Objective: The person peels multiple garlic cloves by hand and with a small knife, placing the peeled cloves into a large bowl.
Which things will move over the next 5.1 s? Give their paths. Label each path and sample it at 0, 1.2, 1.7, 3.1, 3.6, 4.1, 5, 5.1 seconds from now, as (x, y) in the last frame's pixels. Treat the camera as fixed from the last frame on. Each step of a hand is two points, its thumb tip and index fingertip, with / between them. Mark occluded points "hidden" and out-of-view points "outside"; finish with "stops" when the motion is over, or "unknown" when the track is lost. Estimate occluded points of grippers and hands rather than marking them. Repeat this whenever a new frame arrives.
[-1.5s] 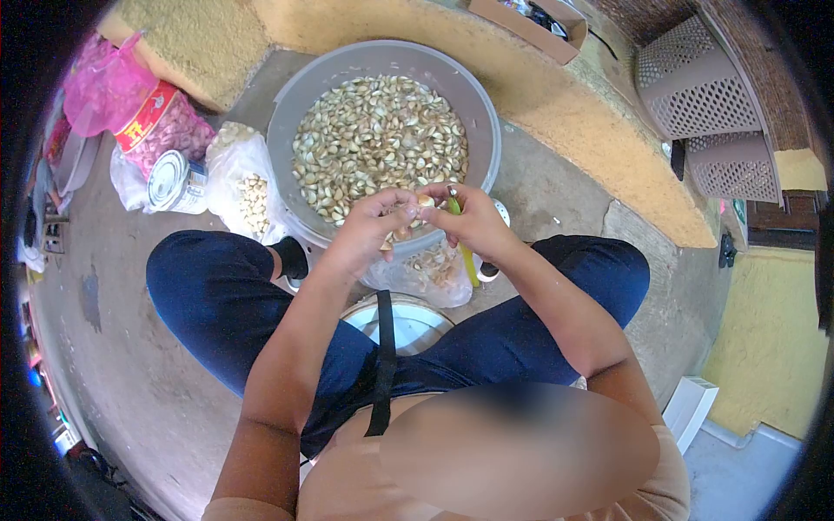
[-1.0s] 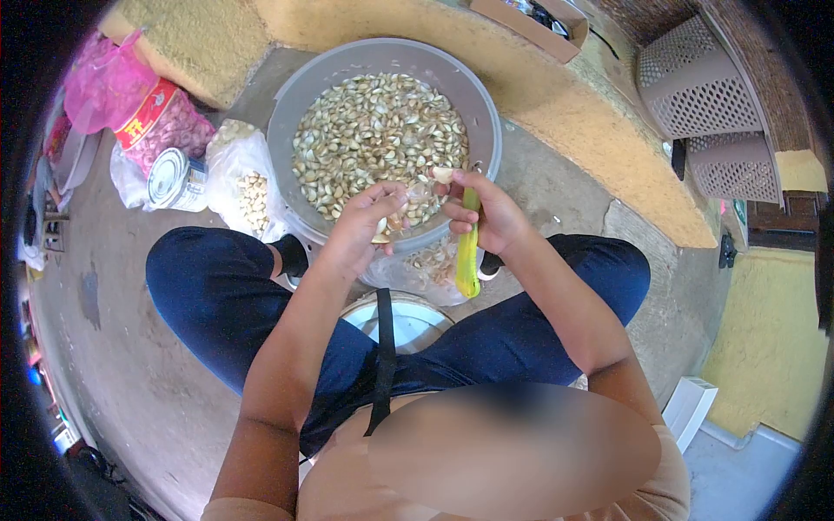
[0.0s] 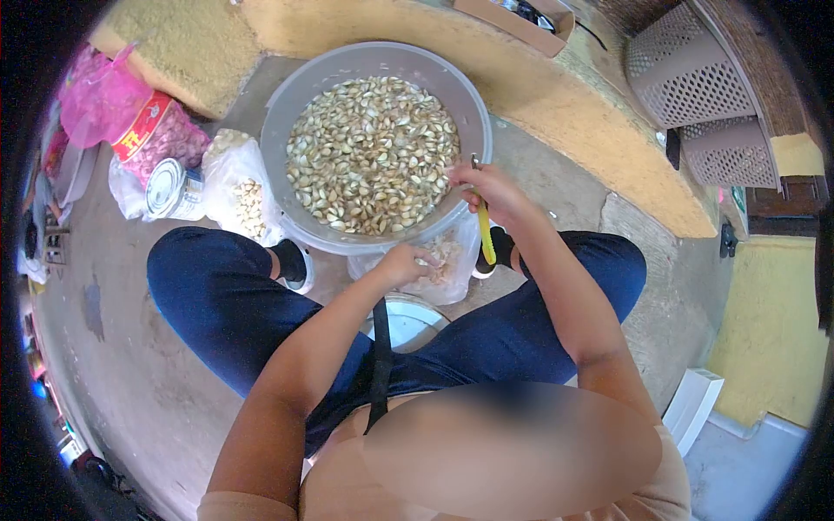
small knife with yellow-green handle: (483, 216) (445, 196) (489, 237) (483, 224) (487, 210) (467, 216) (439, 199) (439, 200)
large garlic clove: hidden hidden hidden (426, 207) (418, 186) (413, 182) (413, 199) (413, 199)
left hand: (431, 272)/(433, 264) (400, 204)/(414, 213) (404, 198)/(419, 181) (410, 192)/(420, 206) (402, 188)/(411, 184) (393, 184)/(403, 174) (392, 195)/(408, 187) (391, 195)/(407, 187)
right hand: (450, 174)/(453, 177) (445, 204)/(448, 196) (441, 211)/(440, 203) (432, 211)/(426, 193) (436, 187)/(440, 174) (428, 185)/(432, 188) (408, 220)/(433, 201) (407, 219)/(433, 202)

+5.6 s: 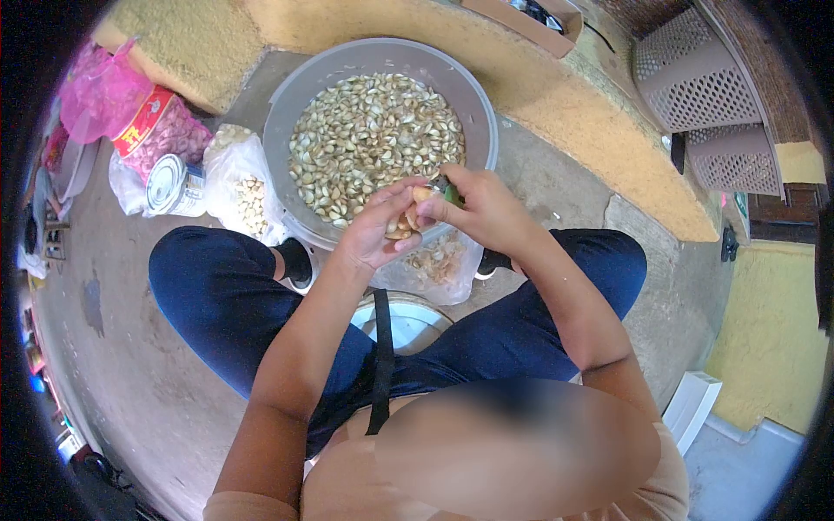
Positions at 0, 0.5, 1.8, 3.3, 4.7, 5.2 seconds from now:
handful of garlic cloves: (400, 228) (406, 231) (415, 243) (424, 244) (420, 223) (415, 219)
large garlic clove: (424, 195) (432, 201) (428, 209) (425, 214) (425, 185) (415, 176)
left hand: (402, 190)/(422, 182) (409, 187)/(432, 190) (404, 188)/(444, 199) (398, 194)/(439, 200) (404, 177)/(424, 184) (392, 173)/(406, 175)
right hand: (422, 209)/(441, 190) (425, 232)/(445, 190) (419, 236)/(447, 196) (416, 238)/(449, 199) (422, 202)/(451, 194) (409, 205)/(441, 197)

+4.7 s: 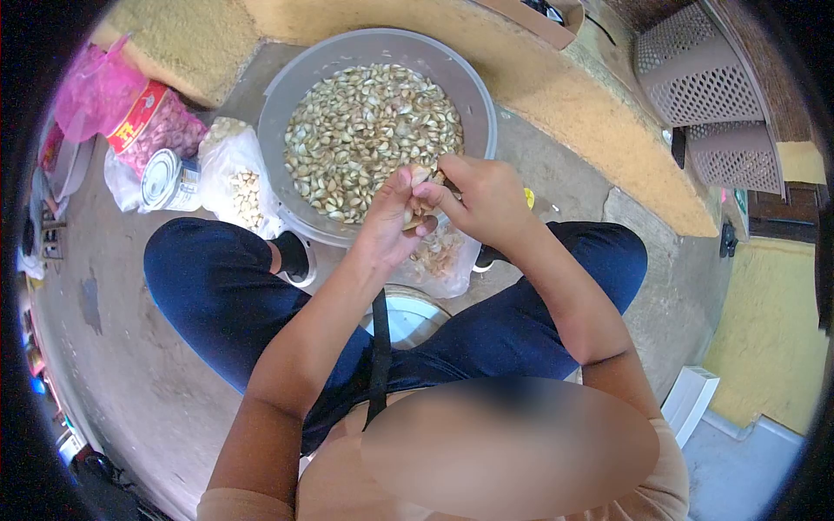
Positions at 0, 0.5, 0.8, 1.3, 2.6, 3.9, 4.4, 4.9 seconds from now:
small knife with yellow-green handle: (450, 182) (438, 186) (460, 175) (455, 185) (481, 186) (485, 195) (483, 215) (484, 193)
handful of garlic cloves: (417, 216) (412, 211) (411, 211) (398, 198) (398, 195) stops
large garlic clove: (422, 177) (411, 167) (428, 172) (409, 157) (427, 181) (428, 168) stops
left hand: (400, 169)/(420, 175) (387, 164)/(403, 166) (416, 166)/(430, 181) (382, 153)/(410, 168) (429, 190)/(431, 176) (430, 181)/(428, 180) (430, 187)/(421, 171) (425, 180)/(419, 167)
right hand: (419, 195)/(449, 186) (405, 197)/(438, 189) (431, 187)/(458, 178) (434, 201)/(457, 188) (444, 186)/(449, 173) (451, 161)/(458, 157) (440, 171)/(448, 168) (446, 162)/(452, 155)

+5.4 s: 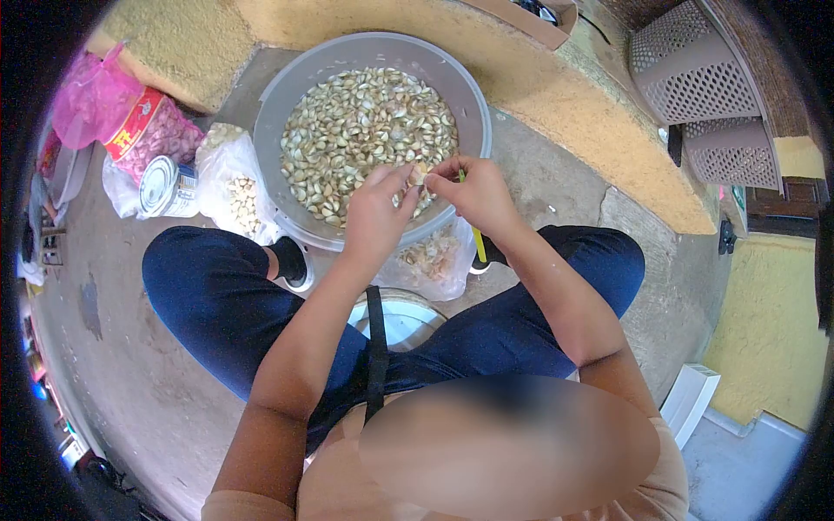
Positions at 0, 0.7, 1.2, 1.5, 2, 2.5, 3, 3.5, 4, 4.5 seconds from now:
small knife with yellow-green handle: (474, 224) (479, 214) (479, 203) (480, 191) (478, 183) (480, 218) (473, 210) (486, 203) (484, 213) (459, 198)
handful of garlic cloves: (397, 199) (385, 192) (389, 195) (398, 213) (401, 214) (398, 219) (399, 214) (390, 212) (375, 220) (352, 226)
large garlic clove: (420, 173) (412, 165) (414, 171) (424, 180) (422, 177) (424, 184) (419, 180) (405, 181) (392, 191) (367, 202)
left hand: (414, 191)/(410, 168) (411, 177)/(408, 172) (417, 176)/(416, 180) (419, 182)/(426, 196) (420, 186)/(424, 197) (420, 189)/(427, 194) (415, 185)/(420, 190) (407, 191)/(412, 177) (393, 202)/(399, 186) (368, 203)/(373, 201)
right hand: (429, 181)/(436, 180) (430, 175)/(438, 168) (436, 176)/(436, 173) (441, 176)/(442, 176) (436, 185)/(431, 164) (435, 173)/(437, 169) (431, 169)/(433, 159) (451, 155)/(452, 152) (436, 179)/(437, 172) (441, 203)/(443, 196)

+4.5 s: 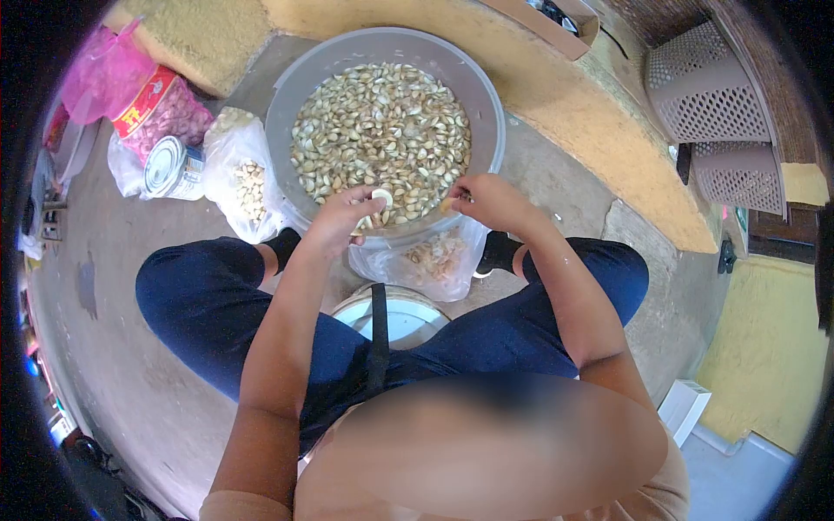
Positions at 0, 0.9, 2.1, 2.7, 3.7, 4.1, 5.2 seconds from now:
small knife with yellow-green handle: (474, 201) (476, 231) (447, 229) (448, 203) (447, 214) stops
handful of garlic cloves: (365, 221) (391, 230) (396, 259) (394, 239) (401, 252) (401, 247) (400, 242)
large garlic clove: (382, 198) (410, 195) (426, 241) (420, 212) (429, 229) (428, 224) (426, 208)
left hand: (384, 199)/(388, 198) (401, 200)/(415, 190) (413, 234)/(428, 238) (408, 211)/(423, 215) (415, 219)/(440, 231) (412, 215)/(431, 225) (409, 209)/(425, 211)
right hand: (456, 204)/(458, 198) (435, 183)/(438, 179) (433, 258)/(426, 222) (433, 224)/(435, 195) (428, 254)/(458, 214) (427, 245)/(455, 214) (427, 229)/(449, 214)

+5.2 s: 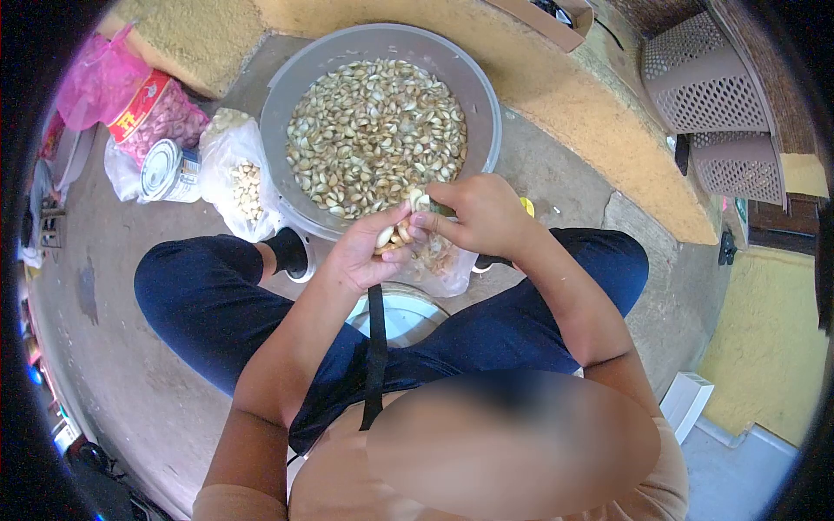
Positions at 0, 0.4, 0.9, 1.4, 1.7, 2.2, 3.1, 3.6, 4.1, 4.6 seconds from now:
small knife with yellow-green handle: (446, 208) (465, 181) (467, 183) (431, 192) (424, 191) (426, 195) (422, 193) (439, 188) (462, 186) (456, 203)
handful of garlic cloves: (394, 237) (373, 212) (372, 215) (382, 226) (384, 228) (387, 226) (385, 221) (370, 207) (378, 216) (380, 229)
large garlic clove: (420, 202) (388, 181) (389, 183) (400, 192) (400, 191) (399, 188) (393, 183) (376, 169) (394, 182) hidden
left hand: (402, 203)/(418, 205) (373, 175)/(404, 175) (377, 181)/(409, 182) (383, 191)/(400, 192) (384, 192)/(399, 196) (384, 192)/(399, 194) (383, 186)/(400, 176) (371, 173)/(380, 159) (389, 186)/(402, 181) (395, 206)/(397, 203)
right hand: (420, 223)/(443, 207) (437, 194)/(455, 176) (446, 193)/(464, 183) (408, 214)/(439, 191) (404, 213)/(437, 188) (406, 210)/(435, 193) (402, 203)/(420, 189) (413, 197)/(428, 196) (437, 213)/(436, 178) (456, 224)/(460, 202)

